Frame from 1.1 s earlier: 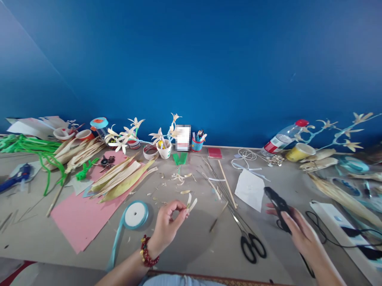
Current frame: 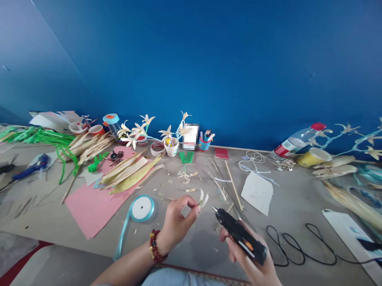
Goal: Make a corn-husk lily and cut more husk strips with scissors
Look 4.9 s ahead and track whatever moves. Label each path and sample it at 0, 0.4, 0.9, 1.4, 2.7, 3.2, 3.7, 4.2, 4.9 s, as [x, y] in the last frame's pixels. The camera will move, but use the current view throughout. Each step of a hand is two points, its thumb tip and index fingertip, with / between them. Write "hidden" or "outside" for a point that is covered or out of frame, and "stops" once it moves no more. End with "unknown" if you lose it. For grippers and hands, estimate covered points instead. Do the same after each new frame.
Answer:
black hot glue gun: [240, 236] [228, 235] [227, 234] [227, 234] [226, 236] [226, 237] [260, 214] [265, 217] [267, 221]
partly made corn-husk lily: [202, 200] [203, 200] [204, 201] [204, 201] [203, 202] [203, 202] [199, 200] [201, 202] [207, 211]
left hand: [197, 207]/[197, 212] [198, 207]/[198, 214] [198, 209]/[199, 215] [198, 209]/[199, 215] [198, 210]/[198, 215] [197, 210]/[197, 216] [195, 205]/[195, 212] [198, 208]/[197, 214] [206, 217]/[202, 221]
right hand: [227, 234]/[226, 237] [218, 236]/[220, 240] [218, 234]/[220, 235] [218, 234]/[220, 235] [218, 234]/[220, 239] [219, 236]/[220, 238] [249, 217]/[252, 219] [263, 221]/[263, 213] [209, 220]/[209, 217]

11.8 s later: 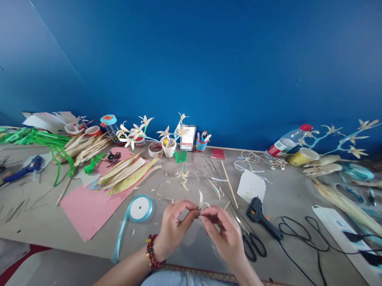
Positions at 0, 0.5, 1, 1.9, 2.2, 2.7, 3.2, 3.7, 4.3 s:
partly made corn-husk lily: [201, 203] [200, 203] [200, 202] [201, 203] [201, 203] [200, 203] [204, 206] [208, 212] [207, 233]
left hand: [197, 210]/[197, 215] [195, 210]/[196, 215] [194, 209]/[195, 214] [196, 210]/[197, 215] [196, 210]/[197, 215] [196, 210]/[197, 215] [199, 213]/[201, 219] [202, 218]/[204, 223] [200, 228]/[208, 229]
right hand: [204, 217]/[202, 218] [209, 212]/[207, 214] [229, 206]/[229, 222] [211, 211]/[206, 214] [210, 210]/[214, 222] [211, 211]/[210, 216] [209, 214]/[205, 208] [207, 216]/[206, 216] [207, 233]/[207, 225]

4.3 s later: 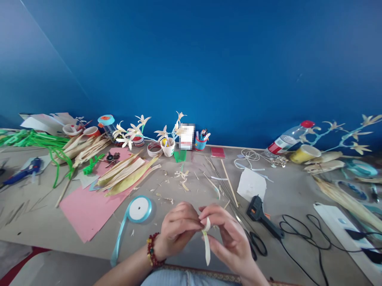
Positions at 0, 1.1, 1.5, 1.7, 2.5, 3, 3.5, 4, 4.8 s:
partly made corn-husk lily: [206, 234] [207, 229] [207, 227] [207, 227] [204, 222] [205, 225] [178, 207] [176, 198] [184, 203]
single corn-husk petal: [184, 185] [184, 185] [184, 185] [184, 185] [184, 185] [184, 185] [184, 185] [184, 185] [191, 200]
left hand: [199, 228]/[207, 230] [200, 227]/[205, 233] [202, 228]/[206, 233] [203, 228]/[206, 234] [201, 224]/[203, 228] [199, 224]/[202, 228] [175, 210]/[178, 213] [173, 203]/[176, 206] [186, 205]/[188, 209]
right hand: [206, 234]/[206, 226] [215, 235]/[207, 237] [214, 233]/[207, 232] [214, 233]/[208, 232] [215, 225]/[213, 218] [207, 224]/[205, 225] [206, 208]/[204, 211] [190, 191]/[186, 193] [196, 207]/[197, 210]

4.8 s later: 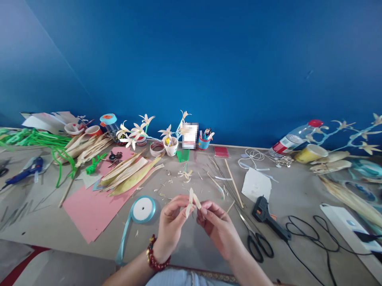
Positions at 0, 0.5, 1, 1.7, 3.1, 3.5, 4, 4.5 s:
partly made corn-husk lily: [190, 204] [194, 205] [191, 202] [197, 200] [195, 198] [194, 198] [194, 200] [195, 203]
black-handled scissors: [254, 238] [254, 238] [254, 238] [269, 253] [219, 235] [220, 235] [220, 237] [220, 239]
right hand: [203, 209]/[203, 212] [201, 211]/[203, 214] [234, 223]/[232, 223] [271, 258]/[269, 258] [213, 242]/[220, 239] [212, 241]/[220, 239] [213, 244]/[222, 244] [212, 245]/[221, 244]

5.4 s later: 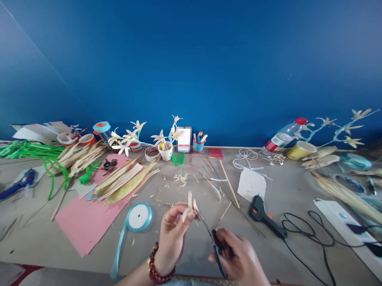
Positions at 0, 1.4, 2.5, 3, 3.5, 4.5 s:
partly made corn-husk lily: [189, 207] [190, 208] [193, 219] [193, 220] [195, 226] [196, 228]
left hand: [192, 213]/[193, 216] [193, 215]/[194, 217] [192, 218]/[196, 222] [192, 219]/[196, 223] [194, 220]/[199, 224] [193, 223]/[199, 226]
right hand: [207, 250]/[217, 249] [207, 252]/[218, 250] [212, 252]/[225, 253] stops

